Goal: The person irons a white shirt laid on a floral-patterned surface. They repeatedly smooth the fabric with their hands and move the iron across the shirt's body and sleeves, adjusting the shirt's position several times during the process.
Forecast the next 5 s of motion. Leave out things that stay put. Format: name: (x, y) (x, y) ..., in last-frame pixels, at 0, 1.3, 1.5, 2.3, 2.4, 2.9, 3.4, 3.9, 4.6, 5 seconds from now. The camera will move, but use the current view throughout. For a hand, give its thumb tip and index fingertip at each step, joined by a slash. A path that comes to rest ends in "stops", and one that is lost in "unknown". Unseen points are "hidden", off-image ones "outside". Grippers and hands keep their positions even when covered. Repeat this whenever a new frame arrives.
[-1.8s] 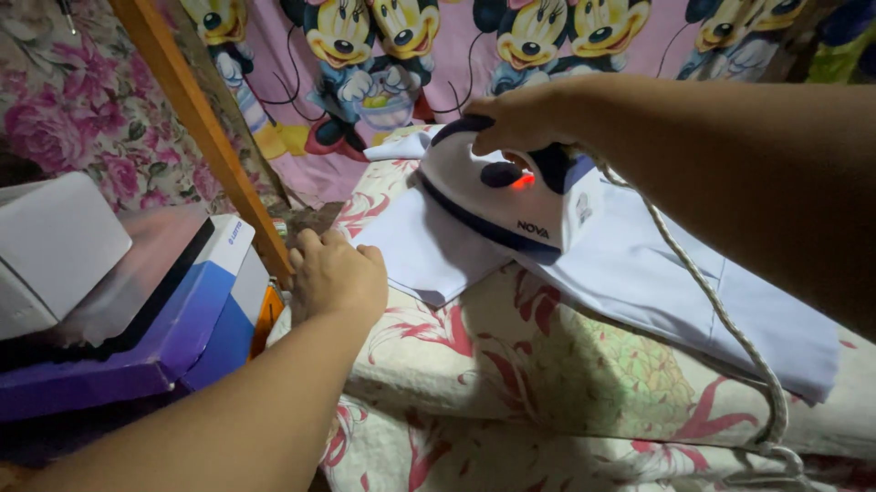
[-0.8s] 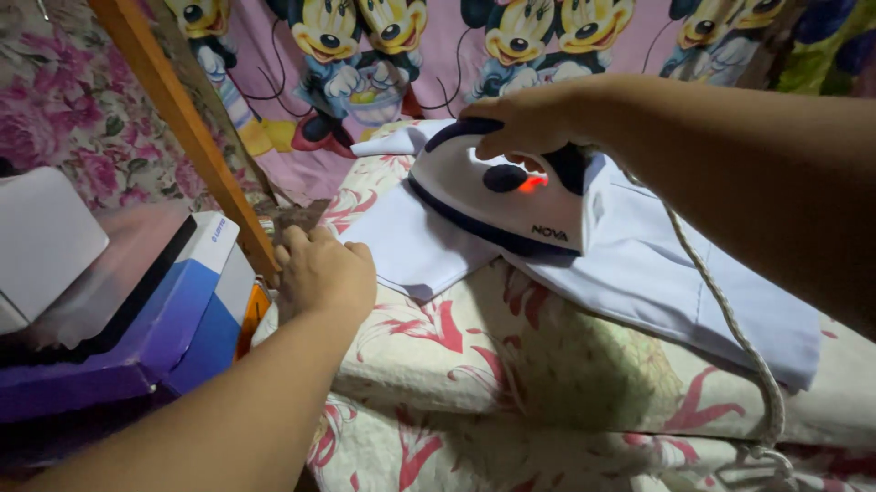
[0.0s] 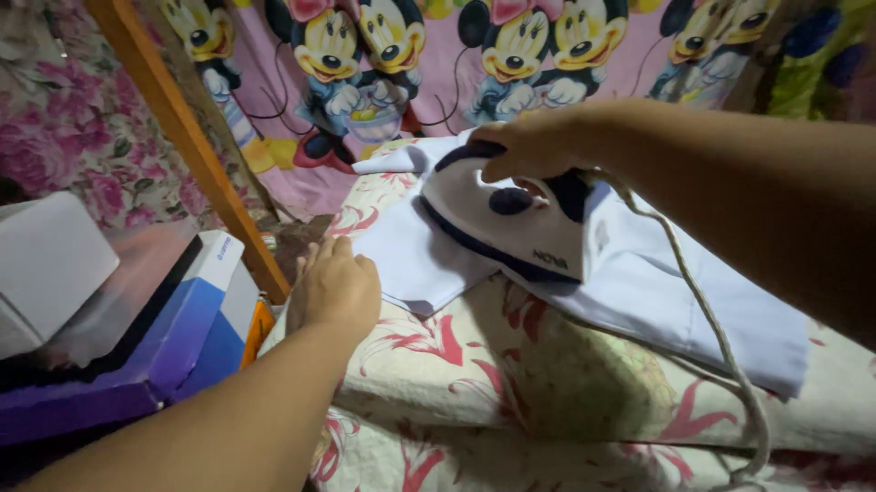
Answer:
white and navy clothes iron: (511, 216) (565, 275) (601, 305) (556, 270) (558, 272) (593, 354) (552, 283) (587, 325) (571, 277) (822, 249)
left hand: (358, 255)/(342, 240) (354, 251)/(341, 243) (387, 250)/(364, 230) (412, 281)/(406, 274) (414, 281)/(406, 276) (414, 279)/(405, 270) (420, 280)/(408, 276) (421, 282)/(418, 270) (427, 285)/(417, 271) (430, 286)/(429, 270)
right hand: (483, 181)/(473, 152) (531, 218)/(535, 191) (555, 245)/(561, 197) (514, 215)/(527, 194) (512, 213)/(528, 195) (534, 261)/(541, 259) (515, 201)/(527, 230) (550, 240)/(565, 255) (547, 203)/(549, 216) (809, 140)/(802, 162)

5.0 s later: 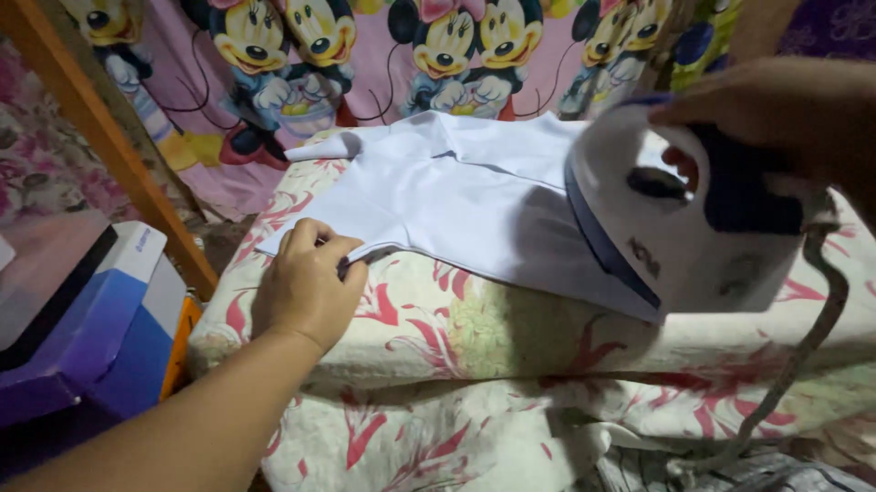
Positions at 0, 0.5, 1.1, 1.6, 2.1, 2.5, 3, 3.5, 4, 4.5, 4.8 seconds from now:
white and navy clothes iron: (680, 209) (685, 289) (682, 334) (644, 264) (669, 328) (656, 272) (678, 326) (654, 271) (674, 327) (661, 278) (686, 311)
right hand: (663, 119)/(663, 139) (658, 214)/(659, 220) (685, 250)/(673, 259) (648, 173)/(637, 194) (669, 230)/(660, 247) (657, 183)/(640, 201) (670, 228)/(662, 243) (655, 182)/(641, 203) (673, 235)/(659, 248) (660, 195)/(648, 214) (689, 222)/(680, 242)

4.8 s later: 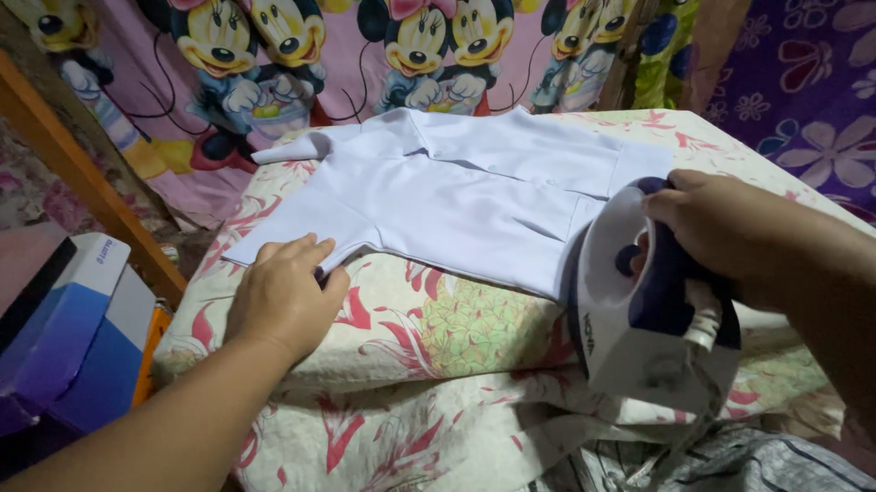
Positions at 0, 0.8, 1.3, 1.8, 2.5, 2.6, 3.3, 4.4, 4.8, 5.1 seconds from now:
white and navy clothes iron: (649, 294) (815, 284) (837, 275) (846, 273) outside (875, 293) (824, 275) (671, 306) (647, 265) (647, 307)
left hand: (341, 270)/(329, 243) (509, 256)/(501, 229) (598, 304)/(594, 290) (640, 272)/(611, 269) (652, 212)/(644, 205) (676, 200)/(674, 204) (620, 298)/(620, 270) (563, 295)/(561, 283) (513, 260)/(500, 226) (508, 266)/(488, 232)
right hand: (648, 207)/(642, 226) (823, 188)/(821, 194) (862, 189)/outside (868, 188)/(872, 182) outside outside (838, 192)/(825, 187) (668, 208)/(652, 212) (652, 179)/(645, 187) (639, 208)/(644, 216)

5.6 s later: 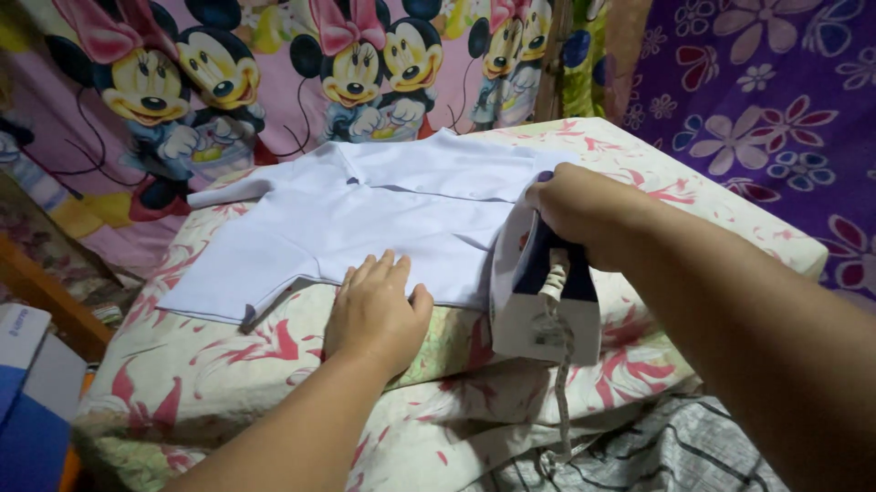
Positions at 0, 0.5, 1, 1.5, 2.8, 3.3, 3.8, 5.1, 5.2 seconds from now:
white and navy clothes iron: (541, 273) (554, 288) (569, 274) (572, 268) (506, 240) (537, 277) (508, 240) (533, 262) (544, 277)
left hand: (420, 288)/(400, 259) (415, 282)/(399, 259) (270, 220)/(246, 210) (253, 211)/(230, 216) (256, 219)/(225, 227) (257, 217)/(228, 222) (261, 217)/(238, 229) (267, 213)/(230, 219) (266, 212)/(229, 220)
right hand: (526, 196)/(522, 214) (532, 212)/(532, 217) (546, 209)/(539, 208) (543, 214)/(550, 188) (475, 201)/(472, 168) (504, 229)/(506, 185) (478, 198)/(479, 169) (506, 219)/(506, 181) (519, 230)/(513, 191)

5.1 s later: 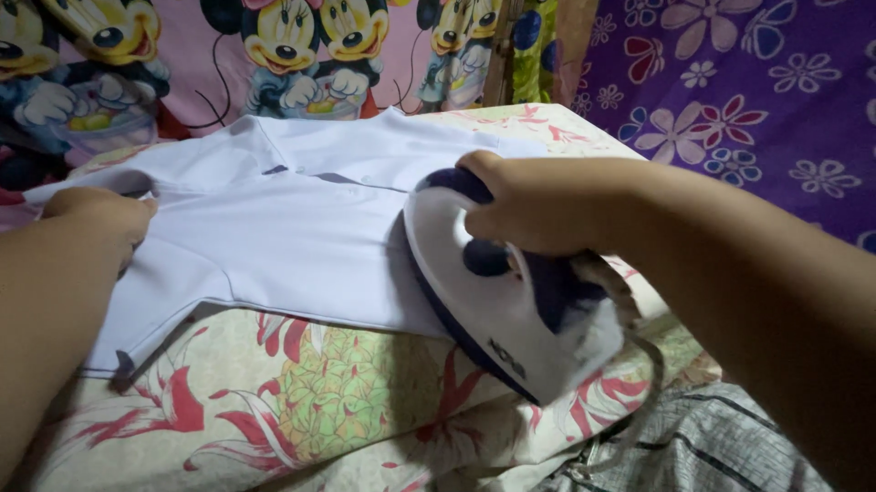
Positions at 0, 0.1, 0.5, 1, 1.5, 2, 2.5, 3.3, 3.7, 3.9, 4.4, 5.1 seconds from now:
white and navy clothes iron: (504, 283) (519, 302) (517, 303) (507, 287) (592, 332) (551, 279) (590, 314) (452, 216) (373, 195) (364, 196) (410, 214) (552, 93)
white short-sleeved shirt: (322, 212) (318, 209) (320, 209) (322, 213) (328, 214) (326, 210) (321, 210) (293, 217) stops
left hand: (159, 208)/(105, 217) (157, 208)/(103, 218) (152, 205)/(89, 217) (150, 211)/(115, 226) (155, 210)/(103, 229) (158, 205)/(91, 217) (117, 190)/(55, 160) (281, 222)/(246, 195) (271, 219)/(240, 196) (268, 219)/(240, 194) (262, 214)/(231, 190) (303, 252)/(298, 253)
right hand: (471, 229)/(467, 177) (489, 245)/(477, 190) (481, 244)/(477, 188) (473, 231)/(474, 183) (564, 267)/(566, 203) (526, 219)/(535, 176) (570, 244)/(575, 191) (429, 179)/(393, 145) (350, 160)/(318, 125) (339, 161)/(309, 124) (386, 177)/(352, 135) (569, 48)/(555, 31)

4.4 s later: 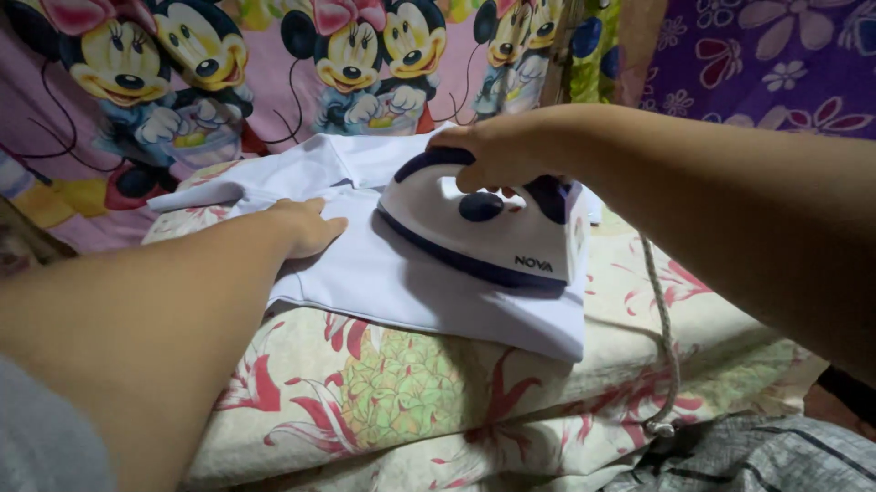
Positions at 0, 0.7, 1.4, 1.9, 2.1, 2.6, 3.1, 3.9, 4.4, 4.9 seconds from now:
white and navy clothes iron: (485, 224) (635, 105) (622, 282) (613, 302) (610, 318) (619, 347) (509, 334) (557, 364) (467, 335) (409, 315)
left hand: (344, 222)/(317, 200) (383, 259)/(377, 259) (500, 301)/(475, 258) (479, 300)/(459, 258) (475, 298)/(455, 259) (333, 269)/(317, 237) (283, 329)/(272, 298) (267, 314)/(254, 297) (269, 314)/(248, 299) (274, 321)/(253, 306)
right hand: (464, 190)/(432, 150) (657, 61)/(640, 43) (613, 196)/(606, 205) (592, 221)/(588, 224) (580, 231)/(579, 237) (612, 276)/(569, 215) (435, 299)/(463, 268) (488, 323)/(495, 266) (399, 299)/(427, 267) (340, 268)/(388, 258)

